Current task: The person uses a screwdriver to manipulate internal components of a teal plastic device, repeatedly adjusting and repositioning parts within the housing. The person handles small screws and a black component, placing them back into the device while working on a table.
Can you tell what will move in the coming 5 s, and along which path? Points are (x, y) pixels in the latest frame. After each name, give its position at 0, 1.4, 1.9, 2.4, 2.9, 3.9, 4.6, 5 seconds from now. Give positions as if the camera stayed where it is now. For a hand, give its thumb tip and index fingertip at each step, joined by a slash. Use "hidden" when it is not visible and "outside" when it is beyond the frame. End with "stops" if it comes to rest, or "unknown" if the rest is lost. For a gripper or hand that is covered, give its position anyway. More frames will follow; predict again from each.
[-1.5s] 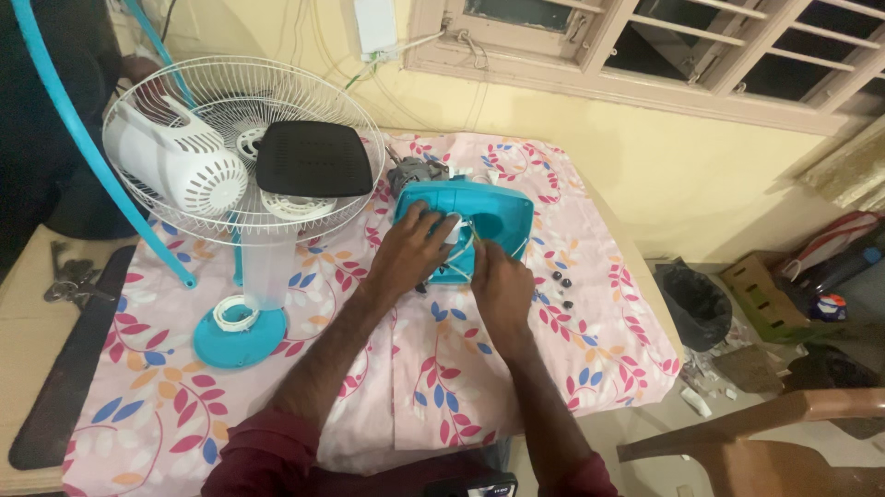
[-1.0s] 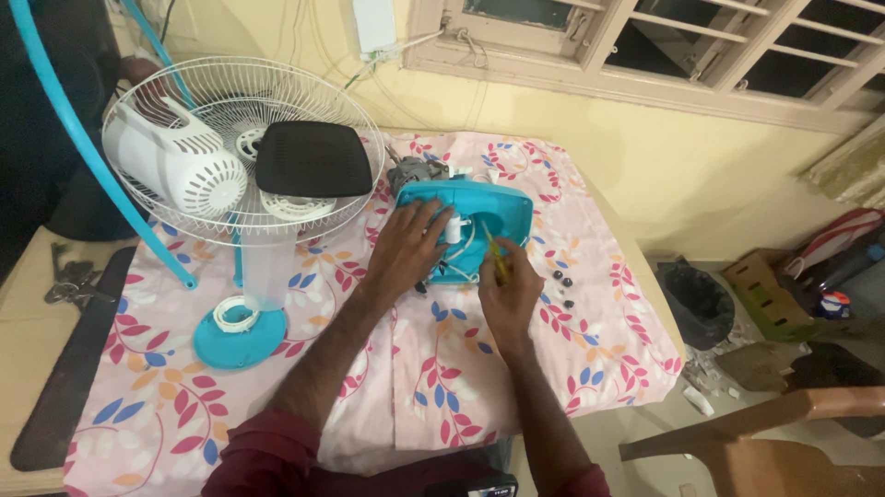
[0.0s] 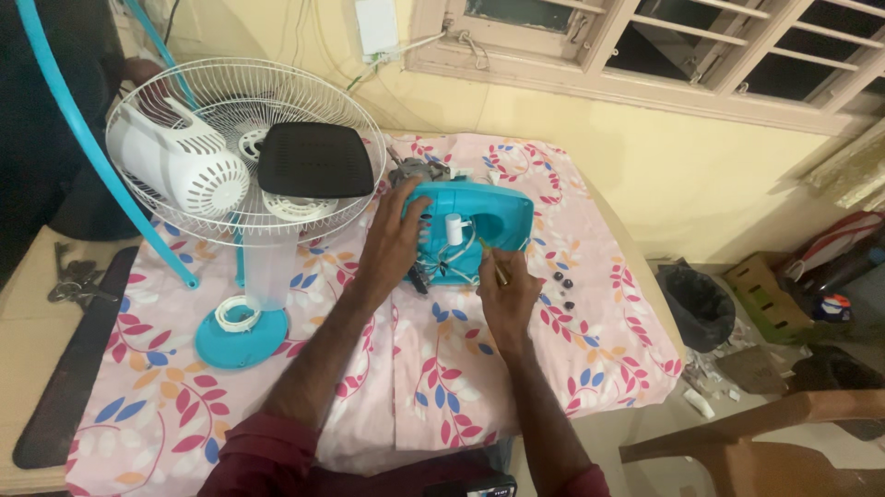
yellow-handled screwdriver: (491, 260) (482, 254) (488, 255) (481, 271) (478, 273) (476, 261) stops
left hand: (417, 224)/(426, 200) (417, 224)/(425, 202) (410, 212)/(403, 187) (413, 211)/(394, 191) (423, 233)/(413, 203) (430, 235)/(416, 212) stops
right hand: (486, 253)/(490, 255) (479, 252)/(489, 249) (481, 257)/(498, 249) (474, 268)/(483, 260) (470, 266)/(477, 264) (464, 263)/(483, 262) (469, 257)/(486, 258) (479, 257)/(487, 265)

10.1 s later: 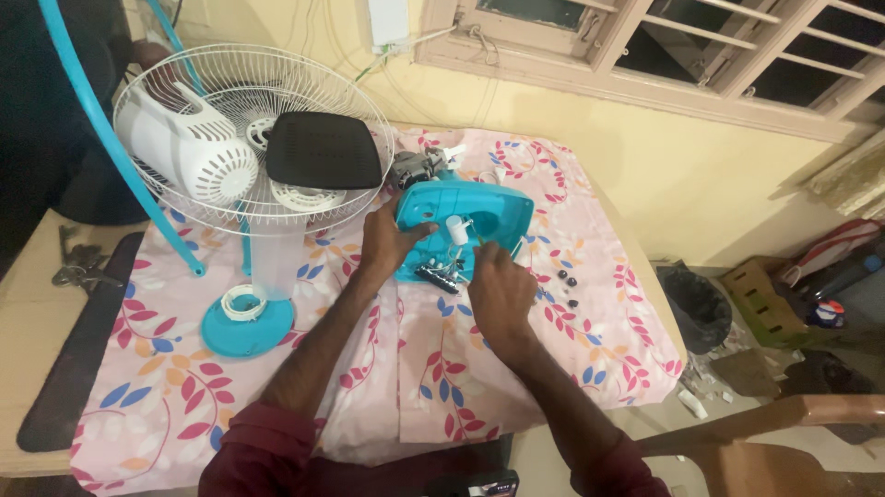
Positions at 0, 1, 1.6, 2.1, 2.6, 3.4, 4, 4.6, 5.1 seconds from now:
left hand: (435, 227)/(423, 199) (436, 226)/(425, 201) (437, 226)/(424, 202) (437, 227)/(422, 200) (435, 225)/(424, 199) (428, 227)/(417, 202) (446, 245)/(448, 224) (443, 243)/(443, 209) (432, 236)/(442, 205)
right hand: (477, 252)/(488, 264) (489, 252)/(488, 244) (488, 231)/(489, 246) (480, 246)/(490, 236) (485, 249)/(483, 242) (475, 241)/(479, 247) (462, 243)/(469, 239) (456, 249)/(458, 233) (476, 239)/(484, 226)

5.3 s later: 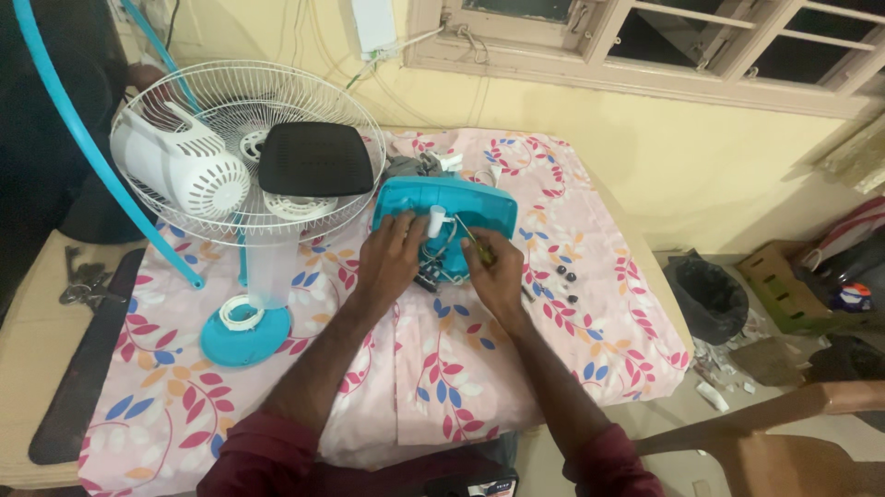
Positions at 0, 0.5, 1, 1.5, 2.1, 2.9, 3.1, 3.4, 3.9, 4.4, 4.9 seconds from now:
teal plastic fan base housing: (445, 225) (444, 228) (457, 235) (456, 236) (459, 236) (458, 232) (459, 230) (461, 230) (461, 230) (460, 231) (445, 233)
yellow-handled screwdriver: (476, 244) (475, 249) (486, 261) (479, 255) (472, 240) (477, 240) (475, 236) (474, 234) (491, 230) (481, 239) (473, 238)
left hand: (422, 235)/(425, 215) (427, 245)/(425, 196) (437, 249)/(437, 206) (438, 251)/(440, 214) (408, 226)/(436, 196) (410, 228)/(435, 195) (405, 225)/(431, 195) (397, 231)/(425, 186) (402, 222)/(428, 182) (406, 204)/(409, 167) (393, 198)/(397, 175)
right hand: (464, 241)/(471, 227) (468, 249)/(476, 242) (479, 254)/(484, 249) (474, 250)/(479, 246) (470, 240)/(481, 253) (468, 244)/(480, 240) (477, 243)/(481, 245) (484, 250)/(479, 234) (483, 221)/(489, 232) (476, 246)/(480, 257) (434, 248)/(455, 235)

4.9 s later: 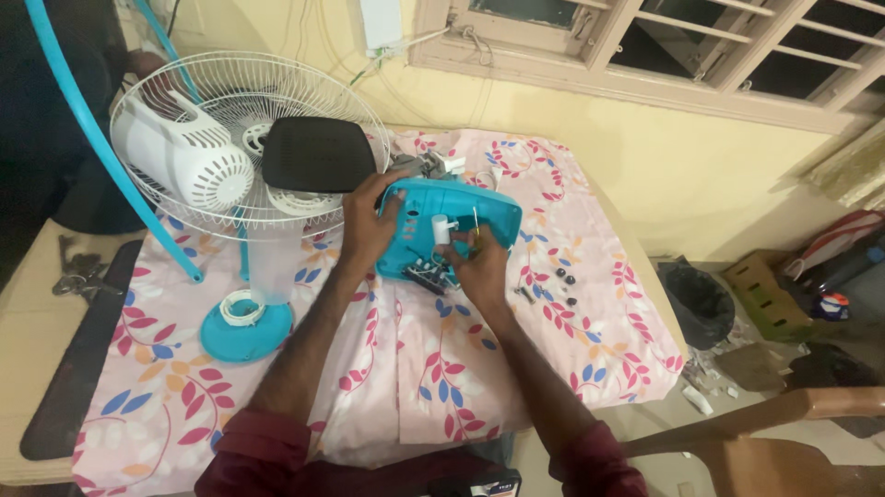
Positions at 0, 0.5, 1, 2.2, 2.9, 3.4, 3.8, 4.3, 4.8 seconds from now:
yellow-handled screwdriver: (477, 236) (480, 235) (489, 250) (475, 252) (470, 247) (454, 261) (467, 254) (475, 248) (419, 288)
black push-button switch assembly: (426, 277) (426, 277) (426, 277) (435, 258) (431, 240) (417, 245) (414, 248) (412, 242) (410, 235)
left hand: (400, 194)/(405, 171) (407, 201)/(411, 174) (407, 204)/(400, 173) (423, 220)/(416, 209) (431, 258)/(436, 211) (400, 261)/(424, 231) (398, 265)/(421, 235) (397, 240)/(426, 222) (394, 234)/(421, 218)
right hand: (438, 245)/(460, 233) (442, 241)/(471, 243) (456, 248)/(476, 255) (450, 269)/(445, 262) (462, 256)/(453, 251) (431, 274)/(450, 245) (446, 262)/(451, 252) (449, 261)/(460, 241) (413, 276)/(418, 249)

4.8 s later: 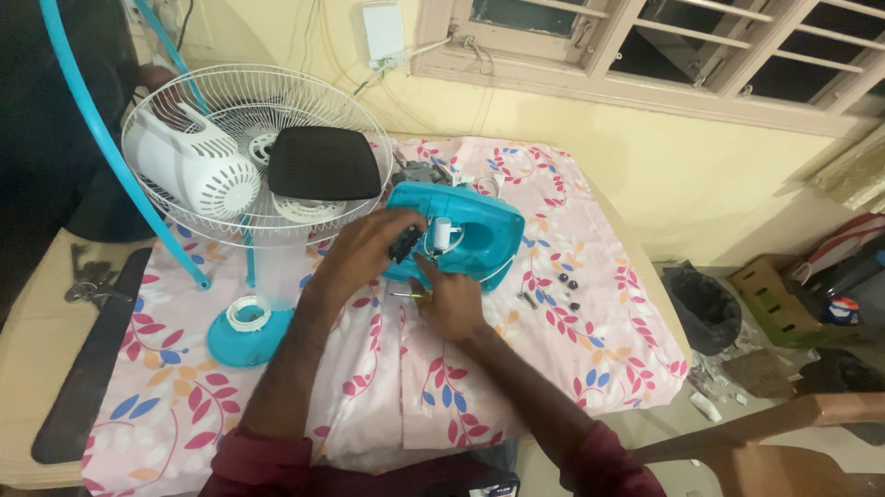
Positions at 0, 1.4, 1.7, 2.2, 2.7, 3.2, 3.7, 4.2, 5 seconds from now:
yellow-handled screwdriver: (419, 294) (464, 264) (466, 260) (469, 259) (462, 253) (468, 254) (476, 254) (471, 257) (459, 264)
black push-button switch assembly: (404, 243) (398, 244) (405, 249) (406, 248) (409, 249) (415, 243) (415, 247) (414, 245) (421, 250)
left hand: (393, 241)/(419, 224) (418, 257)/(418, 228) (418, 235)/(404, 257) (416, 234)/(402, 257) (406, 237)/(399, 260) (427, 256)/(407, 233) (428, 267)/(423, 243) (430, 254)/(421, 232) (432, 261)/(425, 234)
right hand: (413, 283)/(417, 255) (433, 262)/(436, 255) (430, 260)/(433, 251) (434, 260)/(431, 257) (427, 275)/(430, 247) (434, 265)/(438, 253) (439, 261)/(447, 253) (435, 265)/(442, 252) (430, 266)/(434, 257)

